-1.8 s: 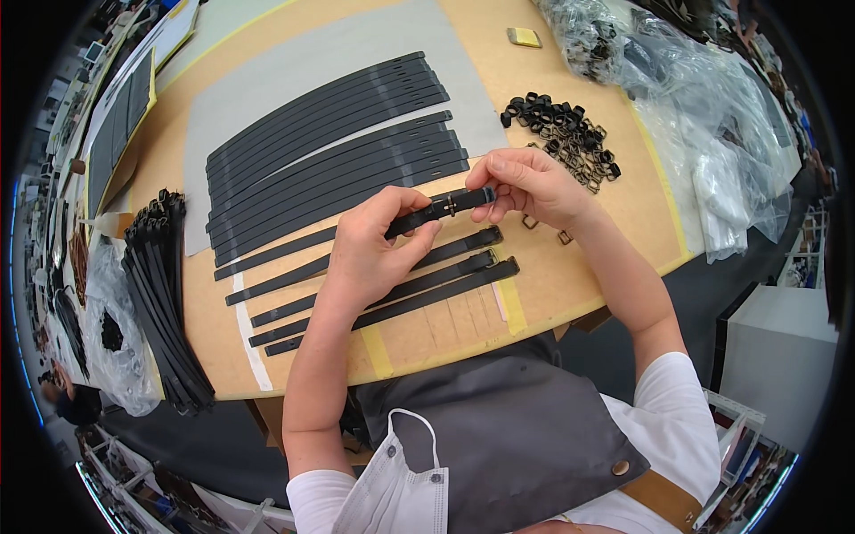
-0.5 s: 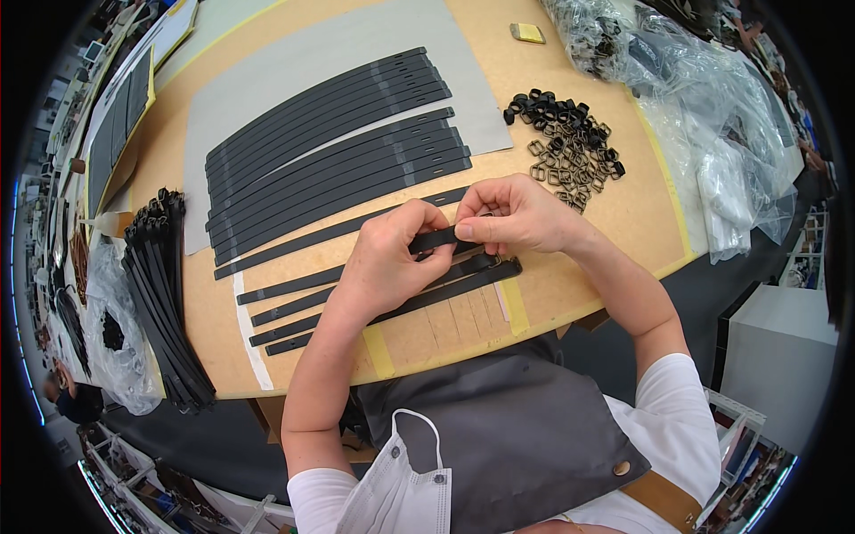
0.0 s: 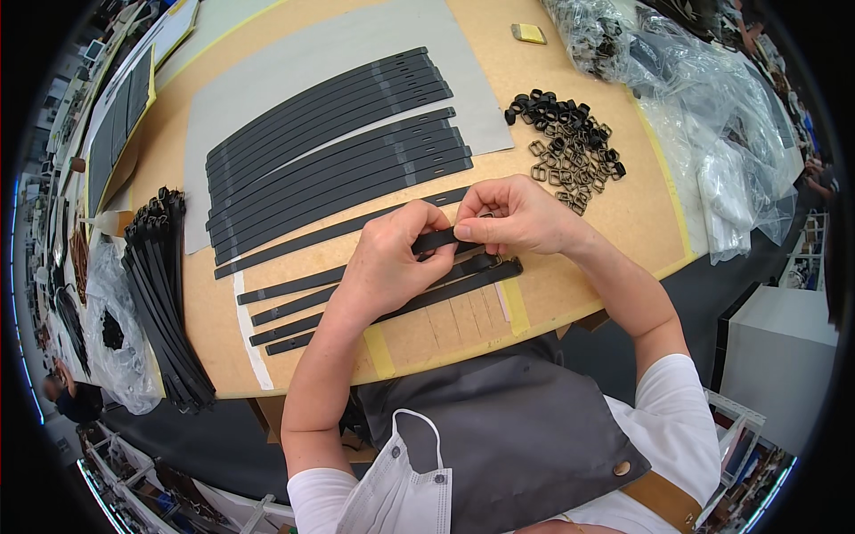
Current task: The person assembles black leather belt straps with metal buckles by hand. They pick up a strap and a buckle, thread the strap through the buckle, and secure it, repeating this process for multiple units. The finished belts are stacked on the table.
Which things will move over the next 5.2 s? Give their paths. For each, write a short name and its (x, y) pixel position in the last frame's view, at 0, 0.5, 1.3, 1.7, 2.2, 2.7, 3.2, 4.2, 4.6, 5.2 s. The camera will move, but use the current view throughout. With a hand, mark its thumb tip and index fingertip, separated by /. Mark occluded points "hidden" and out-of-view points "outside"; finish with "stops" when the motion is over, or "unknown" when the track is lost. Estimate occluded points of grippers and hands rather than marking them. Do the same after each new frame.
black leather strap: (334, 275) (337, 278) (345, 282) (348, 282) (309, 309) stops
black leather strap: (339, 230) (339, 230) (339, 230) (339, 230) (341, 249) (318, 257) (335, 273) (324, 274) (321, 278) (310, 280)
metal buckle: hidden hidden (492, 229) (486, 209) (492, 224) stops
metal buckle: (534, 219) (534, 219) (534, 219) (534, 219) (534, 219) (534, 219) (534, 214) (534, 207) (529, 212) (479, 194)
black keeper loop: hidden hidden hidden (507, 111) (473, 159) (464, 187) (438, 215) (406, 220) stops
left hand: (444, 245)/(439, 230) (451, 245)/(446, 229) (455, 254)/(462, 231) (444, 233)/(450, 218) (427, 222)/(423, 210) (427, 212)/(424, 191) (448, 225)/(449, 198) (426, 222)/(419, 206) (425, 225)/(421, 209) (431, 220)/(420, 204)
right hand: (455, 230)/(462, 232) (456, 232)/(465, 233) (461, 246)/(476, 251) (499, 125)/(503, 117) (478, 158)/(475, 152) (469, 173)/(460, 179) (451, 204)/(443, 182) (536, 218)/(547, 201) (534, 221)/(541, 210) (485, 181)/(479, 180)

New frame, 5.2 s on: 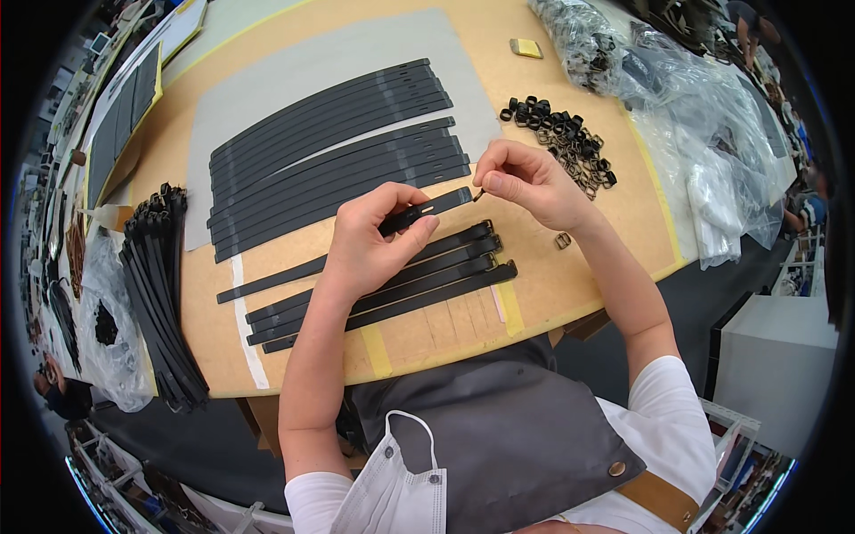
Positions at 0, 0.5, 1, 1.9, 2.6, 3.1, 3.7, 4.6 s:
black leather strap: (322, 264) (327, 268) (337, 269) (332, 274) (340, 262) stops
metal buckle: (478, 195) (461, 217) (448, 234) (447, 222) (454, 223) (460, 232) (464, 225) (471, 227)
black keeper loop: (405, 218) (416, 230) (435, 238) (433, 233) (439, 231) (441, 237) (450, 230) (456, 236)
left hand: (431, 222)/(421, 207) (438, 237)/(431, 221) (445, 247)/(437, 232) (444, 243)/(433, 224) (443, 242)/(433, 223) (445, 247)/(437, 229) (448, 243)/(441, 222) (451, 247)/(454, 224)
right hand: (484, 184)/(478, 184) (466, 211)/(464, 214) (451, 233)/(459, 223) (454, 225)/(451, 212) (463, 227)/(464, 211) (467, 234)/(454, 228) (469, 226)/(461, 214) (457, 242)/(455, 234)

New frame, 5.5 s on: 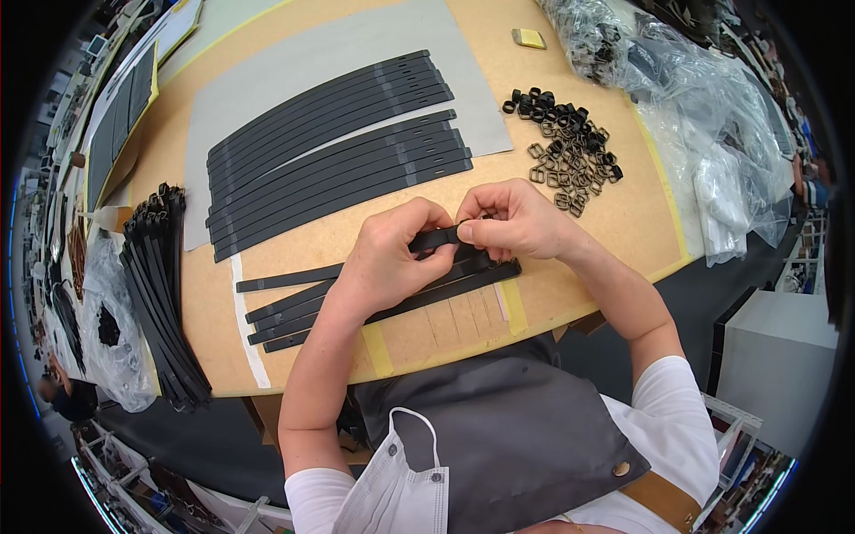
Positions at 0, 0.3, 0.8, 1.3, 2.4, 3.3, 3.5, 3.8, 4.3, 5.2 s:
black leather strap: (335, 271) (334, 272) (335, 271) (342, 265) (323, 265) (315, 281) stops
black leather strap: (339, 204) (339, 204) (339, 204) (339, 204) (339, 204) (336, 236) (329, 229) (324, 241) (332, 258) (324, 255)
metal buckle: (486, 216) (486, 216) (487, 219) (485, 227) (471, 196) (481, 206) stops
metal buckle: hidden hidden hidden hidden hidden hidden hidden hidden (543, 151) (522, 158)
black keeper loop: (456, 234) hidden hidden hidden (458, 201) (469, 210) stops
black keeper loop: hidden hidden hidden hidden hidden (485, 139) (493, 140) (471, 155) (432, 207) (405, 199)
left hand: (446, 247)/(442, 229) (447, 247)/(441, 229) (447, 247)/(442, 231) (435, 254)/(452, 219) (422, 219)/(420, 208) (433, 201)/(423, 193) (433, 195)/(421, 187) (438, 182)/(432, 165) (449, 217)/(447, 189) (430, 200)/(422, 184)
right hand: (458, 230)/(460, 235) (458, 229)/(461, 236) (456, 233)/(462, 238) (455, 245)/(471, 244) (479, 133)/(481, 126) (491, 133)/(477, 135) (491, 131)/(482, 142) (477, 145)/(469, 155) (438, 205)/(436, 202) (531, 149)/(530, 145)

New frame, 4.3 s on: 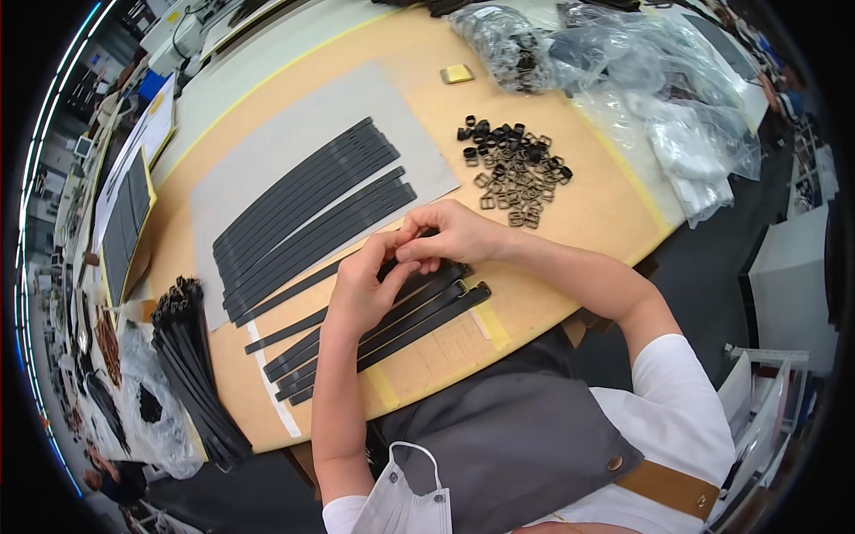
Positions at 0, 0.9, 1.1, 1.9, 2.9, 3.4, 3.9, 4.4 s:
metal buckle: (482, 180) (474, 190) (471, 186) (436, 244) (417, 270) (413, 254) (411, 245) (432, 250)
black keeper loop: (399, 256) (375, 255) (378, 253) (394, 261) (409, 274) (405, 261) (402, 252) (416, 269)
left hand: (414, 261)/(407, 238) (396, 251)/(386, 239) (397, 251)/(388, 240) (411, 262)/(403, 248) (420, 281)/(409, 269) (414, 272)/(403, 258) (409, 265)/(397, 248) (430, 276)/(419, 251)
right hand: (403, 253)/(403, 251) (481, 179)/(480, 176) (481, 180)/(481, 175) (443, 241)/(445, 236) (426, 271)/(430, 256) (413, 252)/(418, 239) (431, 234)/(416, 230) (422, 265)/(420, 264)

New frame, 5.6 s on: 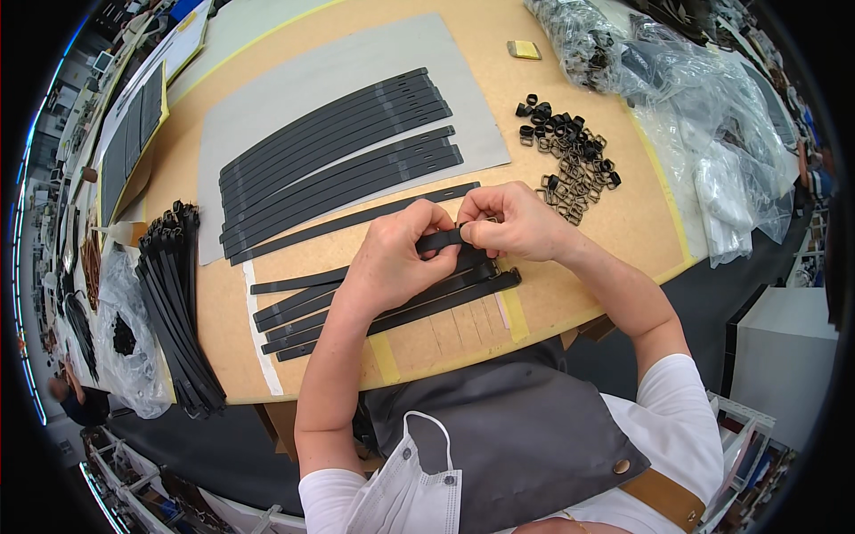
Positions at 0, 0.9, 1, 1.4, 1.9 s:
right hand: (464, 232)/(465, 235) (457, 245)/(468, 248) (454, 246)/(470, 250) (451, 252)/(463, 256) (495, 152)/(492, 146)

